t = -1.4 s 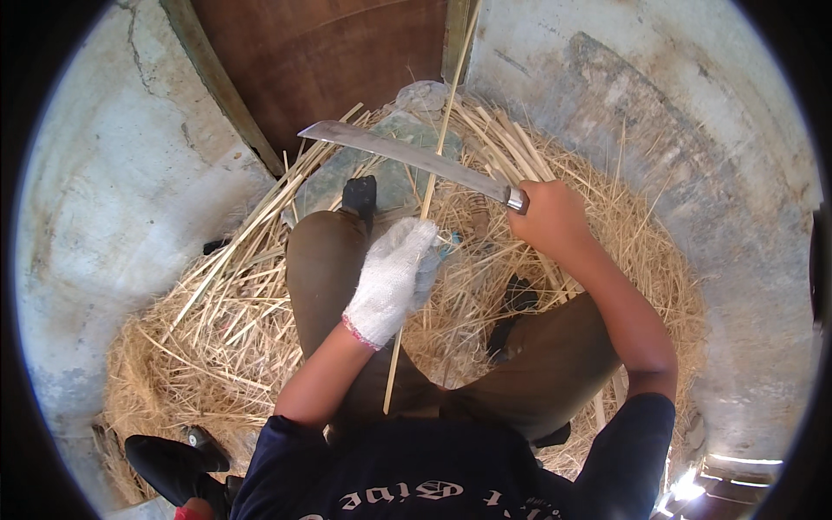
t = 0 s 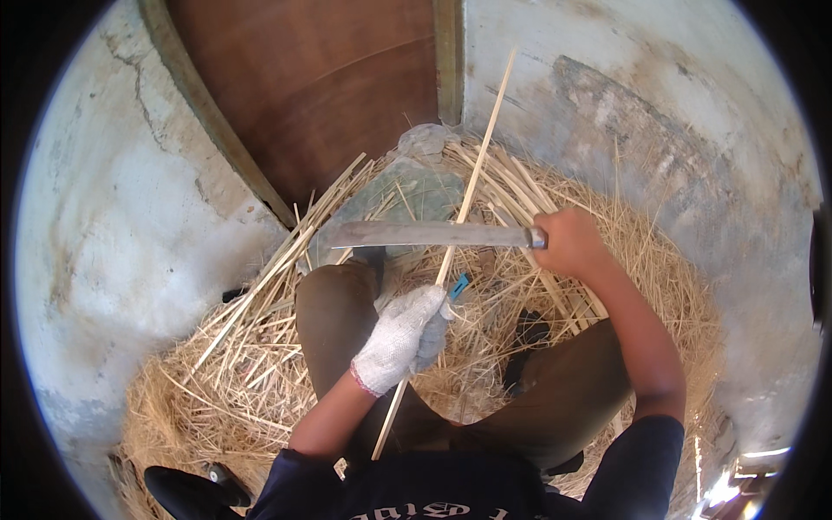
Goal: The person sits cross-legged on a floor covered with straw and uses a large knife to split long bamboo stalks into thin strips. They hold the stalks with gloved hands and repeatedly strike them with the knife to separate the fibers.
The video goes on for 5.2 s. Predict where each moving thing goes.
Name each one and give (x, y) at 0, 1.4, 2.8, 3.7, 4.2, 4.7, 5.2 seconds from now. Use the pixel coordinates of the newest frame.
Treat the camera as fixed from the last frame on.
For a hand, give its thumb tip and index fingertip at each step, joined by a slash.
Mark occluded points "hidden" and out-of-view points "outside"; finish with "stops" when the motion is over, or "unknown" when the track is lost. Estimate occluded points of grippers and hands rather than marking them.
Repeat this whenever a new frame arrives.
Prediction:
large machete knife: (455, 234) (591, 142) (518, 164) (492, 226) (591, 161) (594, 121) (472, 125)
long thin bamboo strip: (450, 253) (468, 242) (483, 227) (470, 271) (470, 283) (310, 163) (344, 245)
left hand: (437, 287)/(444, 312) (449, 309)/(449, 331) (454, 310)/(455, 338) (443, 323)/(429, 334) (447, 335)/(432, 341) (347, 188)/(363, 192) (409, 185)/(415, 177)
right hand: (539, 236)/(546, 238) (603, 204)/(607, 211) (581, 210)/(586, 211) (569, 229)/(575, 231) (611, 216)/(614, 216) (547, 201)/(545, 199) (448, 187)/(453, 203)

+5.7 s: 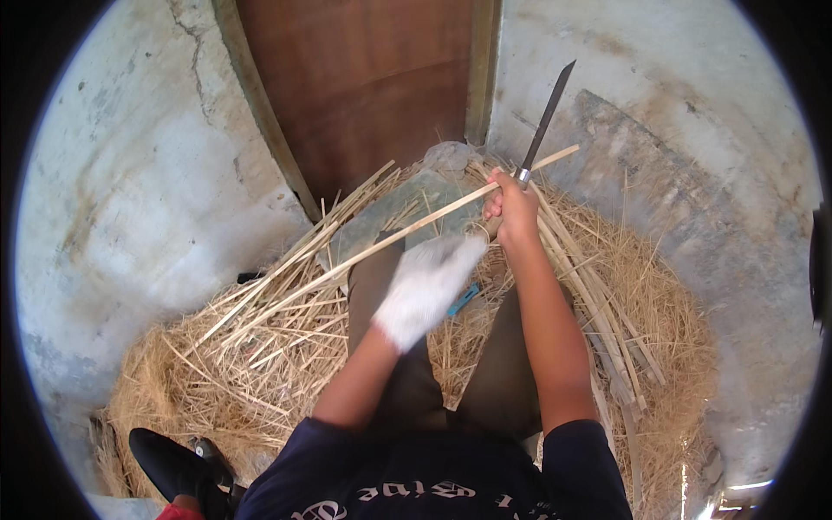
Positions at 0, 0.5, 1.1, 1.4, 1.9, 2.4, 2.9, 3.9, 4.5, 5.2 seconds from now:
large machete knife: (539, 136) (555, 122) (496, 119) (410, 165) (418, 171) (410, 170) (442, 163) (444, 162) (433, 161) (464, 156)
long thin bamboo strip: (406, 231) (436, 261) (432, 204) (419, 202) (408, 201) (396, 208) (387, 233) (395, 226) (392, 235) (406, 260)
left hand: (468, 242)/(463, 233) (430, 281)/(421, 259) (433, 203)/(435, 221) (420, 202)/(423, 219) (405, 202)/(406, 217) (396, 204)/(400, 218) (387, 208)/(387, 218) (389, 219)/(386, 230) (376, 240)/(375, 257) (378, 311)/(375, 327)
right hand: (492, 170)/(489, 180) (513, 159)/(512, 173) (507, 187)/(512, 199) (474, 209)/(486, 209) (480, 223)/(489, 220) (481, 221)/(491, 219) (491, 220)/(498, 216) (494, 217)/(501, 217) (491, 212)/(502, 213) (538, 198)/(542, 197)

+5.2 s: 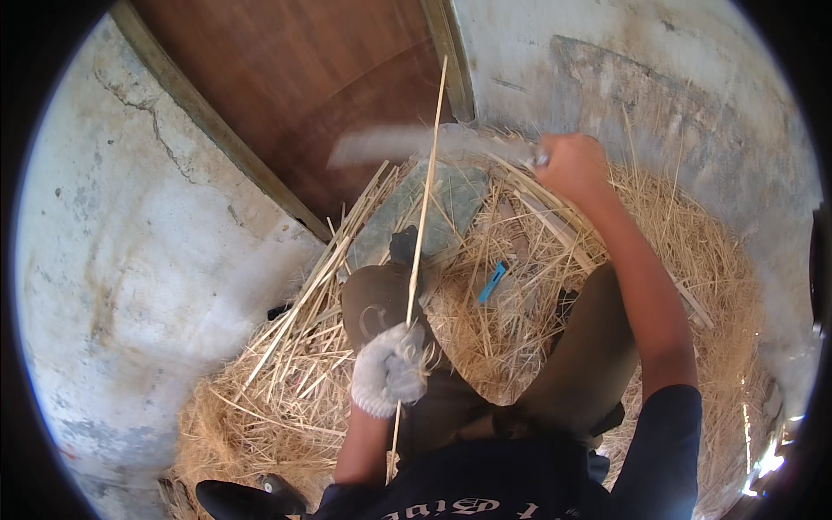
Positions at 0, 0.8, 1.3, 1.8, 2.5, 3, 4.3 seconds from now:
large machete knife: (452, 140) (495, 194) (485, 122) (430, 247) (434, 235) (452, 207) (453, 217)
long thin bamboo strip: (416, 266) (449, 264) (472, 258) (444, 251) (432, 244) (435, 244) (439, 253)
left hand: (401, 325)/(400, 343) (424, 338)/(426, 359) (456, 329)/(464, 344) (438, 310)/(446, 328) (431, 313)/(437, 333) (427, 311)/(432, 333) (428, 312)/(432, 340)
right hand: (542, 165)/(546, 162) (576, 179)/(580, 176) (547, 183)/(551, 183) (512, 237)/(515, 227) (521, 234)/(525, 226) (529, 214)/(539, 213) (543, 224)/(545, 217)

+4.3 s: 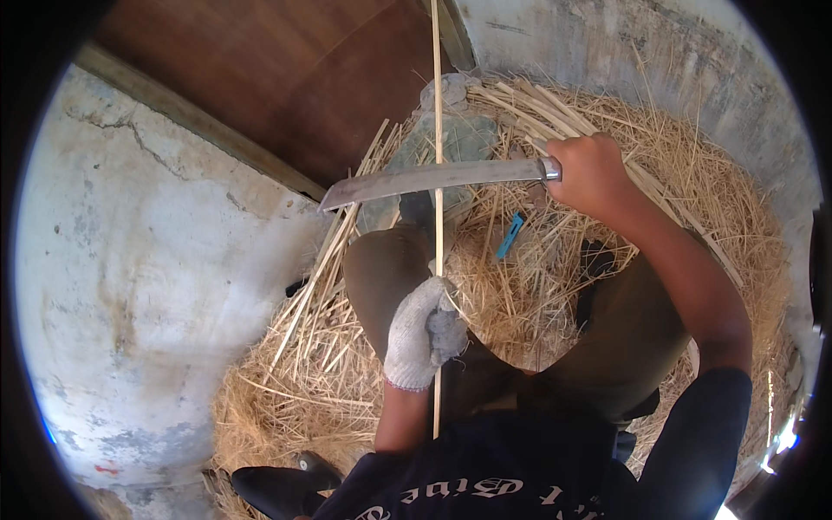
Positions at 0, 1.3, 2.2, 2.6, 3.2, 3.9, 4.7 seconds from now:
large machete knife: (455, 173) (463, 125) (528, 40) (463, 162) (474, 187) (497, 116) (594, 49)
left hand: (433, 281)/(440, 312) (432, 294)/(436, 322) (428, 281)/(449, 288) (439, 284)/(450, 299) (434, 289)/(445, 303) (431, 291)/(441, 309) (443, 291)/(452, 307)
right hand: (555, 171)/(558, 164) (562, 117)/(567, 113) (569, 118)/(578, 127) (553, 164)/(557, 158) (568, 156)/(567, 154) (578, 139)/(583, 137) (616, 108)/(620, 116)

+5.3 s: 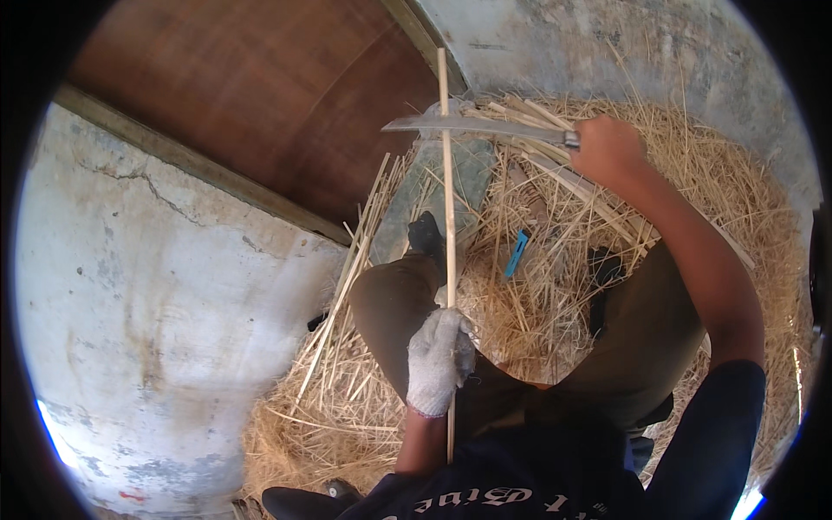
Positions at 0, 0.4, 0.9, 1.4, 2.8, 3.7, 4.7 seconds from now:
large machete knife: (494, 127) (503, 125) (518, 139) (601, 90) (541, 68) (573, 42) (545, 85)
long thin bamboo strip: (451, 253) (457, 256) (477, 255) (488, 240) (430, 241) (455, 256) (455, 232)
left hand: (452, 313)/(465, 330) (463, 319)/(474, 337) (473, 325)/(482, 343) (477, 320)/(486, 338) (432, 321)/(446, 340) (445, 352)/(451, 378) (437, 350)/(458, 369)
right hand: (577, 162)/(579, 158) (591, 143)/(593, 143) (603, 130)/(606, 127) (615, 122)/(621, 123) (596, 119)/(601, 121) (605, 103)/(612, 115) (569, 125)/(576, 130)

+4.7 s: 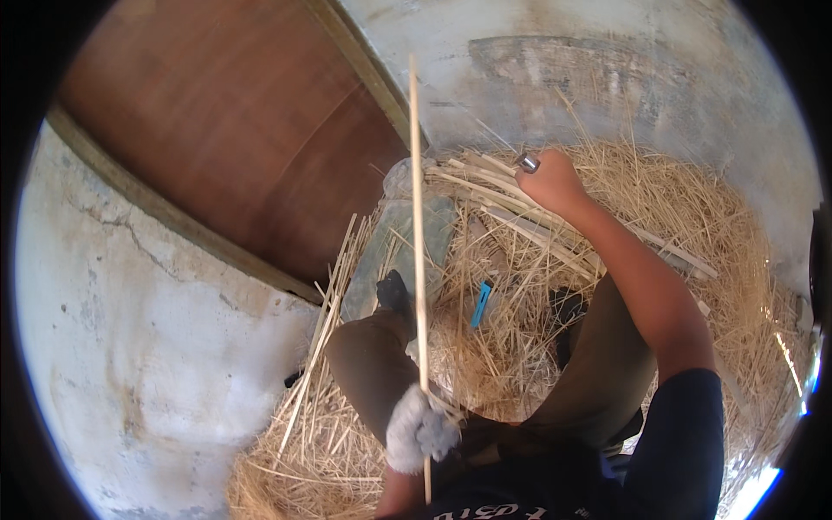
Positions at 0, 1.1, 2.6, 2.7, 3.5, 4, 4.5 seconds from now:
large machete knife: (502, 140) (451, 202) (429, 209) (424, 189) (462, 140) (499, 123) (496, 104)
long thin bamboo strip: (420, 286) (413, 295) (388, 305) (388, 303) (417, 318) (415, 301) (429, 294)
left hand: (410, 393)/(431, 410) (426, 364)/(439, 389) (401, 358)/(414, 382) (405, 359)/(418, 382) (402, 374)/(417, 400) (419, 382)/(431, 407) (434, 390)/(442, 415)
right hand: (525, 177)/(532, 181) (534, 197)/(537, 193) (500, 213)/(505, 210) (501, 217)/(511, 214) (515, 187)/(519, 185) (538, 176)/(543, 178) (550, 157)/(556, 158)

